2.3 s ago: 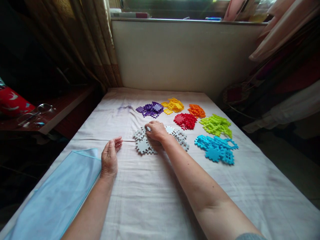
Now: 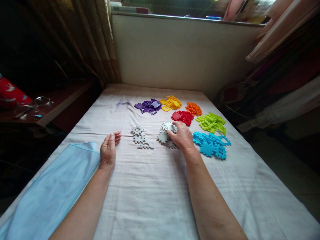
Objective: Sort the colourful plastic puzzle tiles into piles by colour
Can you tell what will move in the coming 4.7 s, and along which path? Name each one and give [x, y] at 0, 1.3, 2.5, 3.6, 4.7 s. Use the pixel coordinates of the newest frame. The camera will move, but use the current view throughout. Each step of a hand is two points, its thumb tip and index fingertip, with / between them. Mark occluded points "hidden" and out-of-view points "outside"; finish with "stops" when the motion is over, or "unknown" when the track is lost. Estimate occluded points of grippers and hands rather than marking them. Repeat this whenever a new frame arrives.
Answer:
grey puzzle tile: [138, 138] [138, 138] [138, 139] [158, 134] hidden
grey puzzle tile: [137, 131] [137, 131] [137, 131] [137, 131] [155, 126]
right hand: [169, 131]/[171, 124] [149, 148]/[147, 146] [143, 145]/[139, 139] [158, 136]/[159, 134] [154, 130]/[155, 124]

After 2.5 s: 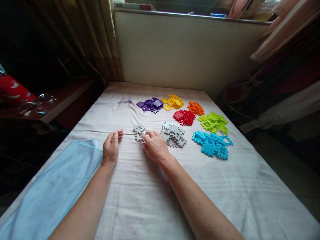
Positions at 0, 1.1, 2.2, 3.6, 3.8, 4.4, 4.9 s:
grey puzzle tile: [141, 137] [160, 132] hidden hidden hidden hidden hidden
grey puzzle tile: [138, 129] [138, 129] [158, 125] hidden hidden hidden hidden
pile of grey tiles: [174, 135] [174, 135] [174, 135] [174, 135] [149, 149] [143, 139] [145, 134]
pile of blue tiles: [213, 144] [213, 144] [213, 144] [213, 144] [207, 142] [151, 136] [154, 138]
pile of lime green tiles: [214, 123] [214, 123] [214, 123] [214, 123] [214, 123] [214, 123] [206, 122]
left hand: [116, 132]/[121, 132] [117, 132]/[122, 132] [115, 132]/[121, 132] [129, 150]/[125, 137] [138, 151]/[133, 136] [141, 150]/[135, 134] [129, 133]/[127, 124]
right hand: [145, 143]/[141, 138] [160, 134]/[161, 133] [156, 129]/[157, 123] [196, 127]/[194, 123] [226, 134]/[222, 131] [159, 125]/[158, 118] [214, 113]/[209, 113]

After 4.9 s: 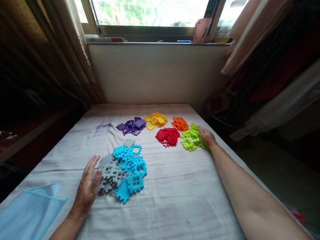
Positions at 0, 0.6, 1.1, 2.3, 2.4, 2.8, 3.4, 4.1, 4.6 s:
pile of grey tiles: [111, 175] [107, 176] [107, 176] [105, 177] [107, 182] [108, 192] [113, 215] stops
pile of blue tiles: [130, 170] [130, 170] [130, 170] [130, 170] [130, 170] [130, 170] [122, 161] hidden hidden
pile of lime green tiles: [193, 138] [147, 159] [151, 168] [151, 168] [151, 168] [151, 168] [150, 170] hidden hidden
pile of red tiles: [167, 137] [141, 134] [141, 135] [127, 145] [128, 149] [126, 147] [112, 138] hidden hidden
pile of orange tiles: [180, 124] [180, 124] [173, 125] [142, 144] [154, 148] [154, 148] [154, 148] hidden hidden
pile of yellow tiles: [156, 121] [156, 121] [156, 121] [134, 132] [126, 137] [110, 153] [100, 151] hidden hidden
pile of purple tiles: [132, 126] [132, 126] [132, 126] [112, 135] [103, 141] [85, 151] [85, 151] hidden hidden
heap of mixed colour tiles: hidden hidden hidden hidden hidden hidden hidden [128, 156] [121, 165]
left hand: [99, 171]/[99, 157] [93, 165]/[97, 156] [89, 166]/[95, 157] [97, 165]/[97, 155] [99, 165]/[97, 155] [110, 165]/[104, 152] [121, 166]/[119, 149] [126, 146]/[120, 141] [110, 158]/[114, 149]
right hand: [198, 128]/[195, 128] [137, 149]/[135, 140] [174, 119]/[173, 120] [117, 133]/[118, 131] [114, 141]/[114, 136] [118, 190]/[112, 162] [125, 151]/[126, 133] [131, 145]/[140, 137] [123, 151]/[126, 140]

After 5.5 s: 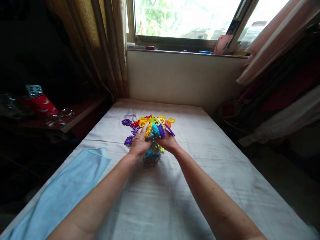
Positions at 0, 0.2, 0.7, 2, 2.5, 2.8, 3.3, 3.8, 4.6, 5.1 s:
heap of mixed colour tiles: [153, 135] [150, 137] [153, 140] [148, 145] [147, 144] [145, 145] [145, 143] stops
grey lattice puzzle tile: hidden hidden hidden hidden hidden [160, 161] [160, 161] [161, 161] [183, 150] [183, 149]
left hand: [151, 140]/[148, 125] [143, 142]/[141, 129] [150, 151]/[142, 138] [137, 153]/[129, 141] [144, 162]/[141, 146] [125, 146]/[124, 141] [105, 137]/[113, 135] stops

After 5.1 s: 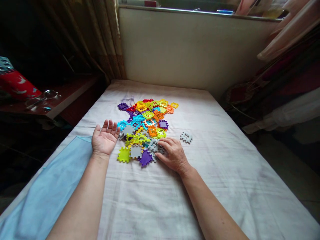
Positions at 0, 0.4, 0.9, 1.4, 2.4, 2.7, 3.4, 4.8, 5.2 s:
grey lattice puzzle tile: [155, 146] [155, 145] [184, 135] [184, 134] hidden hidden hidden hidden hidden
grey lattice puzzle tile: hidden hidden [160, 144] [160, 144] [183, 135] [177, 134] [187, 135] stops
grey slotted puzzle tile: [157, 153] [157, 153] [157, 153] [157, 153] [157, 153] [157, 153] [157, 153] [156, 154] [174, 141]
lime green frame tile: [161, 133] [161, 133] [161, 133] [161, 133] [172, 131] [166, 131] [164, 141] stops
right hand: [156, 153]/[156, 144] [157, 150]/[155, 144] [185, 136]/[186, 135] [173, 140]/[171, 140] [185, 137]/[185, 139] [179, 137]/[178, 139] [196, 134]/[196, 137] [157, 161]/[160, 151] [175, 149]/[177, 142]

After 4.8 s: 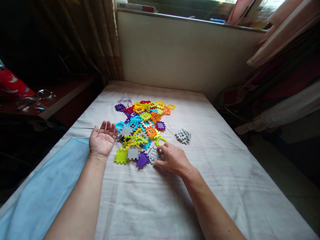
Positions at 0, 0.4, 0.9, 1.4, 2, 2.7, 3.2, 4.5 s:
grey slotted puzzle tile: [154, 155] [171, 142] [184, 136] [183, 137] hidden hidden hidden hidden
grey puzzle tile: hidden [148, 161] [148, 161] [155, 161] [182, 136] [185, 136] [185, 136] hidden
solid grey puzzle tile: [133, 153] [133, 153] [133, 153] [133, 153] [133, 153] [133, 153] [133, 153] [190, 136]
right hand: [155, 162]/[158, 152] [172, 150]/[174, 143] [183, 142]/[189, 136] [153, 166]/[153, 162] [186, 138]/[186, 139] [195, 138]/[193, 138] [138, 161]/[137, 151] [189, 136]/[194, 132]

